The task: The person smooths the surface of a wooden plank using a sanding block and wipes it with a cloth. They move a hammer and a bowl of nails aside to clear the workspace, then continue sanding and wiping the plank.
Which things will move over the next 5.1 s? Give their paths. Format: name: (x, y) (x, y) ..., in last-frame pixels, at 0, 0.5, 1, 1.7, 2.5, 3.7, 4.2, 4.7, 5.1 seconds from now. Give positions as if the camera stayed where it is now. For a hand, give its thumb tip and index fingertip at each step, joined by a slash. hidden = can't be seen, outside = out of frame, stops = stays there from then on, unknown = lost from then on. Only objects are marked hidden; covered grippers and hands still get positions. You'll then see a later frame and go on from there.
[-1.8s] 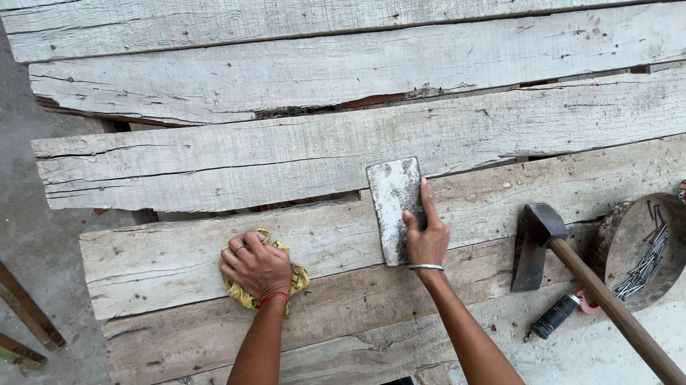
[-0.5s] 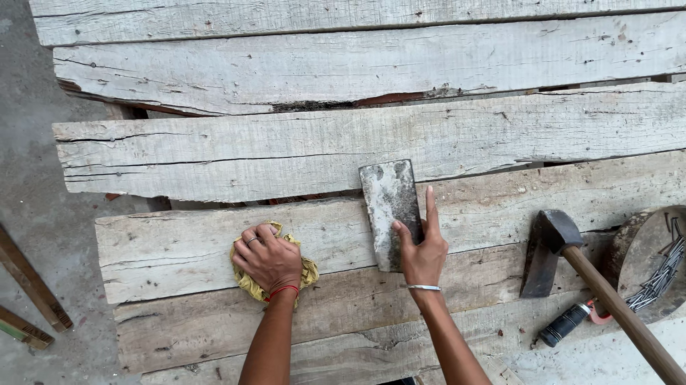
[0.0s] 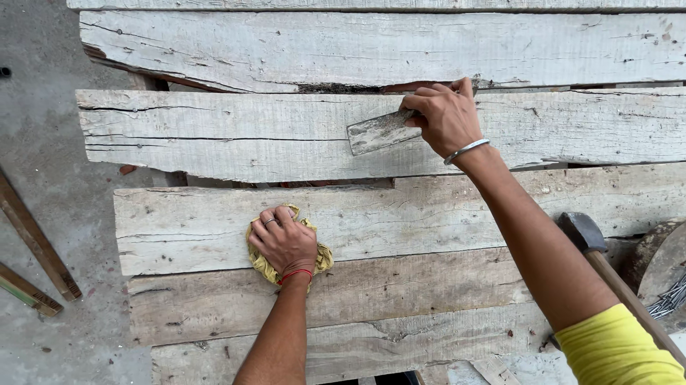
flat rectangular sanding block: (402, 127) (425, 119) (432, 144) (440, 138) (398, 143) (350, 140) (346, 142) (348, 132) (365, 137)
right hand: (406, 118)/(408, 109) (428, 117)/(421, 92) (433, 138)/(429, 122) (442, 131)/(433, 117) (401, 137)/(394, 119) (352, 132)/(344, 119) (345, 131)/(336, 118) (344, 124)/(339, 108) (362, 125)/(354, 113)

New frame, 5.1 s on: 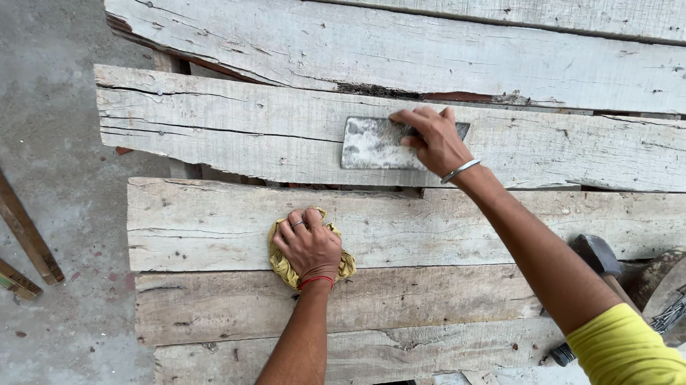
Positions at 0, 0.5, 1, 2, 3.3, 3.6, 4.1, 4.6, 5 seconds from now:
flat rectangular sanding block: (403, 144) (443, 123) (469, 134) (466, 149) (424, 173) (428, 171) (419, 152) (415, 158) (424, 168)
right hand: (402, 132)/(394, 119) (445, 117)/(440, 102) (468, 129)/(465, 113) (465, 144)/(460, 130) (420, 177)/(402, 153) (409, 173)/(401, 153) (389, 157)/(390, 134) (387, 164)/(387, 143) (395, 168)/(396, 149)

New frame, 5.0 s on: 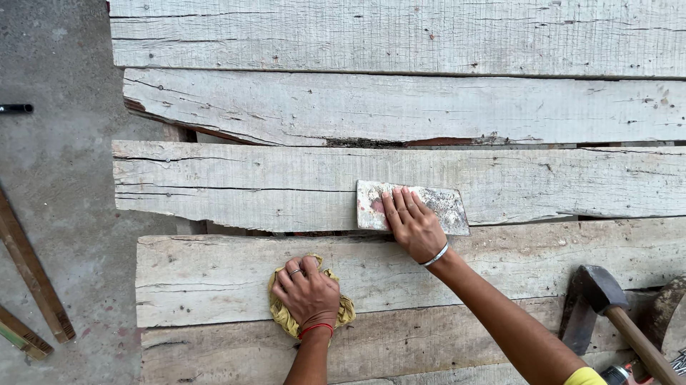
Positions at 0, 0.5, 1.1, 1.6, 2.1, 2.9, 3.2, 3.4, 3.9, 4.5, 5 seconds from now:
flat rectangular sanding block: (412, 207) (427, 185) (440, 208) (451, 197) (467, 176) (492, 307) (486, 308) (485, 292) (512, 298) (505, 314) (505, 314)
crumpled yellow cloth: (310, 301) (310, 300) (311, 301) (314, 304) (320, 306) (394, 287) (452, 268) (462, 266) (433, 271) (243, 209) (416, 171)
left hand: (313, 270)/(308, 262) (313, 273)/(308, 264) (311, 272)/(308, 263) (313, 274)/(312, 265) (317, 280)/(316, 272) (380, 256)/(379, 254) (444, 246)/(436, 242) (470, 286)/(458, 250) (444, 287)/(404, 276) (333, 311)/(269, 282) (327, 310)/(262, 279)
right hand: (384, 209)/(384, 191) (407, 186)/(405, 167) (422, 207)/(417, 191) (444, 193)/(435, 177) (463, 174)/(458, 158) (543, 308)/(538, 298) (530, 310)/(537, 298) (514, 295)/(549, 286) (496, 312)/(542, 274) (260, 229)/(236, 216) (402, 191)/(409, 164)

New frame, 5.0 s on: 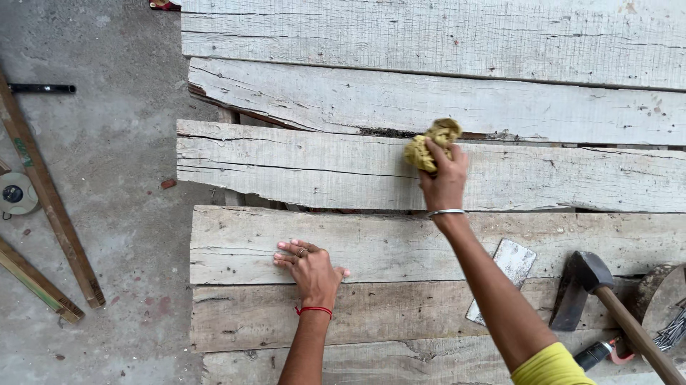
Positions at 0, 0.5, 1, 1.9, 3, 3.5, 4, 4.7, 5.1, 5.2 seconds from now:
crumpled yellow cloth: (432, 147) (415, 145) (302, 189) (482, 174) (466, 198) (418, 199) (407, 173) (337, 182) (530, 148) (539, 139)
left hand: (348, 270)/(292, 239) (350, 271)/(296, 242) (351, 276)/(299, 242) (350, 272)/(290, 243) (349, 273)/(297, 257) (354, 280)/(301, 259) (354, 278)/(296, 251) stops
right hand: (419, 165)/(426, 140) (425, 163)/(413, 147) (324, 205)/(315, 196) (472, 203)/(478, 176) (493, 216)/(480, 198) (437, 214)/(422, 198) (421, 199)/(400, 179) (357, 197)/(338, 191) (526, 168)/(526, 151) (515, 160)/(525, 137)

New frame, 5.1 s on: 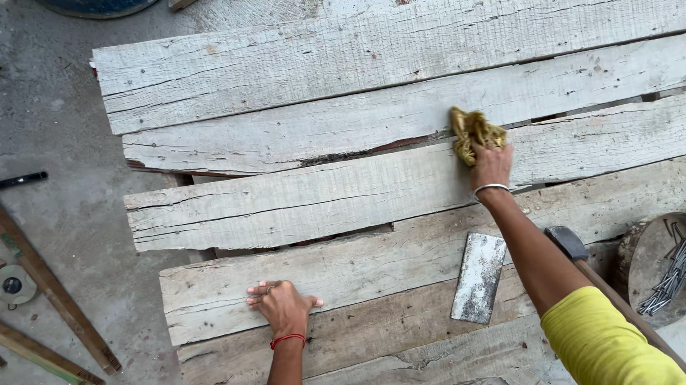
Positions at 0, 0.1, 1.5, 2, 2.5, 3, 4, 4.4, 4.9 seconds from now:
crumpled yellow cloth: (476, 136) (480, 127) (455, 162) (474, 169) (530, 181) (554, 149) (330, 107) (552, 120) (513, 143)
left hand: (322, 298)/(260, 284) (323, 297)/(261, 283) (391, 191)/(324, 166) (390, 194)/(322, 169) (389, 199)/(321, 173) (386, 198)/(319, 174) (359, 194)/(313, 167) (383, 200)/(318, 174) (385, 199)/(320, 172)
right hand: (476, 157)/(473, 140) (462, 151)/(466, 128) (483, 175)/(463, 166) (499, 175)/(484, 170) (496, 196)/(527, 180) (510, 166)/(539, 152) (355, 144)/(341, 117) (522, 138)/(528, 116) (534, 167)/(519, 151)

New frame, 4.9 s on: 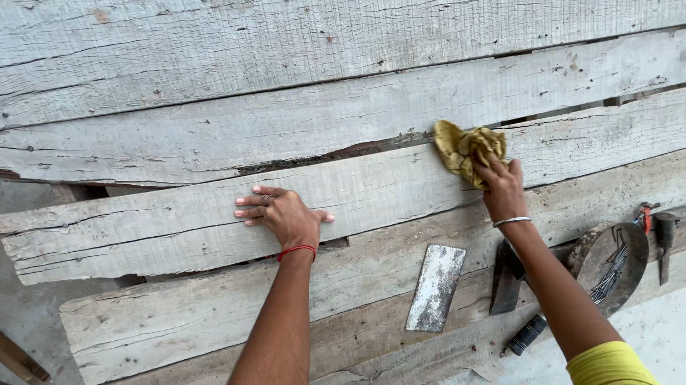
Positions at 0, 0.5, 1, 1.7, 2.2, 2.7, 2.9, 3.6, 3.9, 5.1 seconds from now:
crumpled yellow cloth: (469, 152) (381, 203) (367, 217) (407, 191) (399, 191) (391, 181) (388, 185) (384, 191) (382, 194) (395, 203)
left hand: (332, 218)/(253, 191) (332, 218)/(251, 192) (326, 216)/(241, 193) (323, 219)/(239, 197) (320, 221)/(238, 198) (319, 219)/(239, 197) (240, 208)/(200, 207) (126, 219)/(84, 238) (118, 223)/(72, 242) (145, 227)/(106, 244)
right hand: (490, 179)/(476, 162) (407, 222)/(393, 209) (384, 251)/(370, 233) (388, 214)/(406, 212) (390, 168)/(402, 175) (387, 162)/(394, 170) (387, 165)/(394, 175) (386, 166)/(392, 174) (387, 173)/(392, 177) (395, 181)/(399, 189)

